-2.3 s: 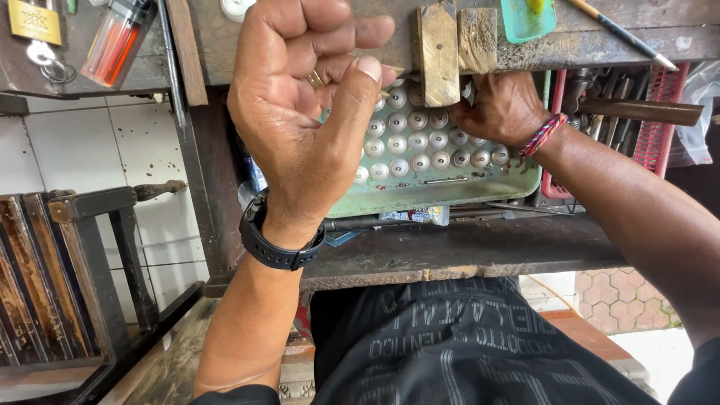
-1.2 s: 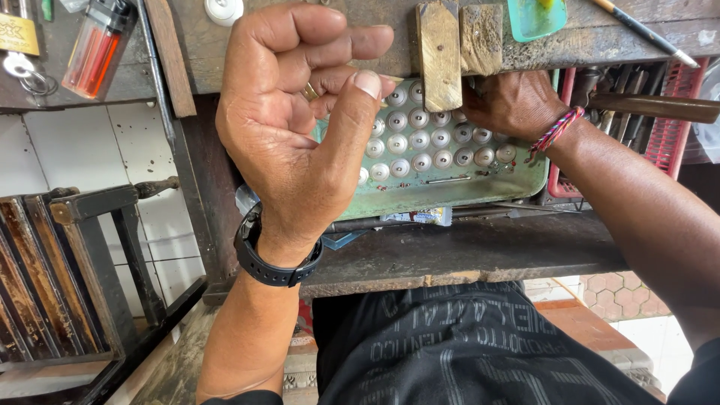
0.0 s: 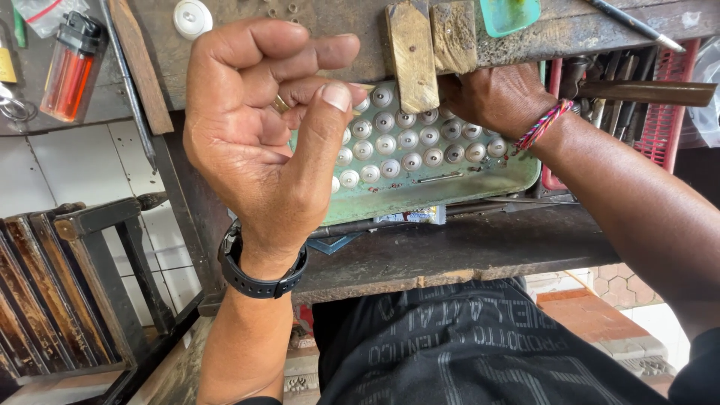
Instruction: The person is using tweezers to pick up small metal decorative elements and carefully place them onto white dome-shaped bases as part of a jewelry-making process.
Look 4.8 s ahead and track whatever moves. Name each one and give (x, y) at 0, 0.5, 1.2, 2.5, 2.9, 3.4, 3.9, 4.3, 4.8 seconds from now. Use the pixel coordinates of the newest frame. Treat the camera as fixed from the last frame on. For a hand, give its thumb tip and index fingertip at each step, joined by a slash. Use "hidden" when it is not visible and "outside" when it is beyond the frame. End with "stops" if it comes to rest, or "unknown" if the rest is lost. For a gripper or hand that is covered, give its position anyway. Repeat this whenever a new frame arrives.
metal tweezers: hidden hidden hidden (467, 181) (329, 27) outside outside outside outside
left hand: (331, 84)/(294, 48) (338, 75)/(299, 44) (374, 82)/(340, 45) (385, 86)/(385, 90) (442, 146)/(431, 166) (423, 177)/(400, 180) (449, 146)/(423, 152) (452, 138)/(427, 149) (439, 145)/(429, 146)
right hand: (445, 77)/(454, 58) (475, 69)/(482, 58) (480, 60)/(486, 48) (454, 201)/(493, 186) (548, 46)/(643, 9) outside outside outside outside

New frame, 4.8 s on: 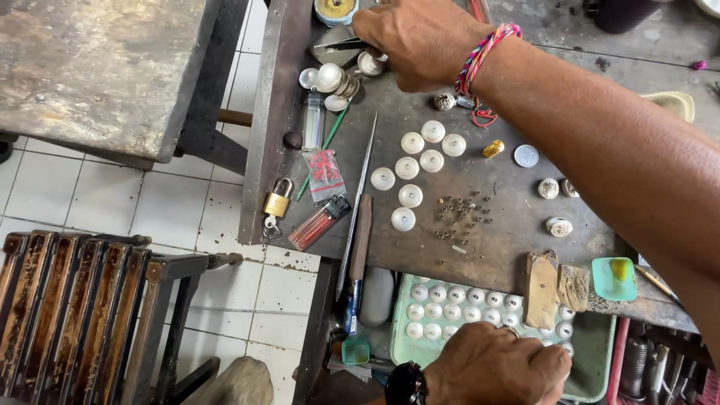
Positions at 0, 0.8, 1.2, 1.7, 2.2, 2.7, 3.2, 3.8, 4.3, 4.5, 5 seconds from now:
metal tweezers: (344, 45) (561, 288) (585, 354) outside (522, 277) (491, 269) (491, 268) outside outside outside (718, 315)
white dome-shaped base: (371, 63) (488, 213) (578, 328) (546, 333) outside hidden hidden (563, 378) (542, 345) stops
tiny metal ring: hidden hidden hidden hidden hidden (430, 258) (431, 259) (661, 262) (654, 270) stops
left hand: (552, 366)/(544, 364) (575, 367)/(552, 304) (572, 357)/(573, 300) (561, 367)/(560, 311) outside outside outside (574, 398)/(580, 368) (567, 361)/(558, 329) stops
right hand: (408, 62)/(385, 45) (619, 281)/(586, 260) (598, 356)/(603, 338) outside/(677, 339) (482, 274)/(492, 262) (458, 263)/(461, 259) (456, 263)/(460, 259) (704, 291)/outside (682, 294)/(698, 291) (681, 292)/(695, 289) (680, 291)/(692, 289)

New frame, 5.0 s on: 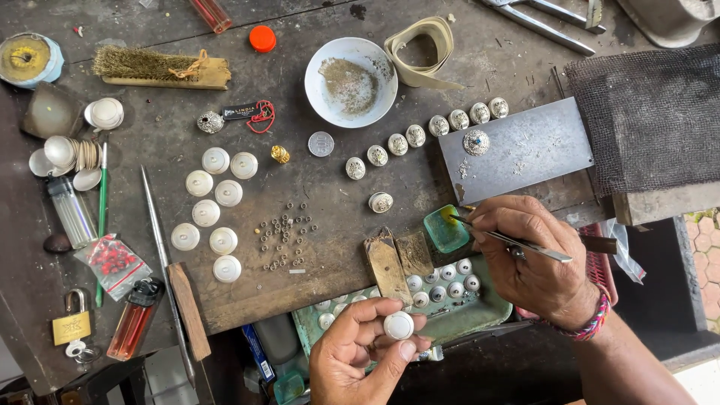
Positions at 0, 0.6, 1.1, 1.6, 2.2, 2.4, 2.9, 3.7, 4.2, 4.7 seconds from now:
metal tweezers: (511, 240) (548, 287) (483, 367) (470, 365) (483, 355) (483, 341) (476, 338) (487, 340) (495, 331) (471, 356)
white dome-shaped base: (398, 326) (389, 321) (382, 325) (385, 323) (386, 324) (385, 325) (386, 324) (386, 327) (380, 330) (381, 331)
tiny metal ring: (449, 216) (452, 252) (392, 329) (386, 326) (387, 327) (387, 328) (388, 327) (386, 331) stops
left hand: (412, 341)/(401, 308) (403, 341)/(391, 302) (396, 346)/(385, 304) (399, 341)/(388, 302) (400, 341)/(388, 305) (400, 341)/(388, 305) (400, 342)/(388, 306) (402, 343)/(384, 311) (401, 341)/(375, 319) (403, 344)/(375, 319)
right hand: (478, 228)/(486, 222) (492, 270)/(516, 278) (439, 349)/(438, 344) (429, 349)/(427, 341) (438, 347)/(441, 340) (440, 343)/(445, 336) (434, 339)/(438, 328) (445, 340)/(451, 331) (463, 334)/(479, 317) (431, 362)/(435, 324)

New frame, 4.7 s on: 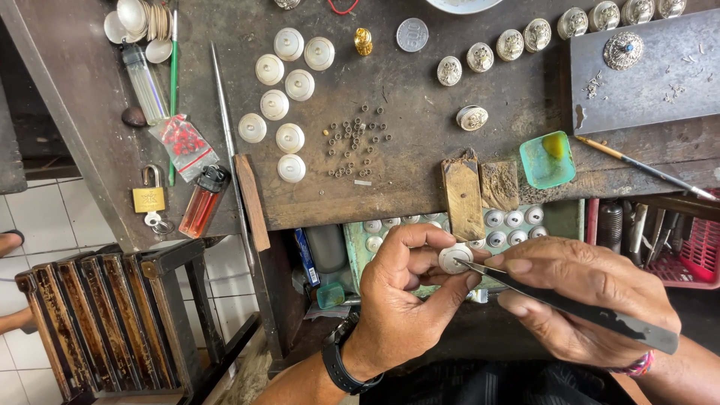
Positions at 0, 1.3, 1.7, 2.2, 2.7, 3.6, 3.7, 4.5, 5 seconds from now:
metal tweezers: (566, 304) (563, 303) (583, 303) (655, 282) (535, 278) outside (686, 355) hidden hidden
white dome-shaped base: (456, 259) (457, 259) (456, 259) (463, 256) (474, 262) (580, 269) (564, 289) hidden hidden
tiny metal ring: (456, 259) (455, 259) (458, 261) (463, 257) (475, 263) (590, 275) hidden hidden hidden
left hand: (479, 277)/(451, 245) (479, 275)/(453, 244) (478, 276)/(454, 245) (472, 283)/(468, 236) (468, 283)/(474, 233) (407, 274)/(394, 236) (394, 277)/(380, 237) (366, 290)/(353, 273) (370, 283)/(354, 261)
right hand: (509, 301)/(526, 263) (504, 300)/(522, 264) (531, 300)/(540, 266) (607, 289)/(576, 283) (487, 286)/(538, 284) (577, 295)/(652, 331) (570, 311)/(634, 354) (517, 186)/(538, 183) (517, 184)/(525, 161)

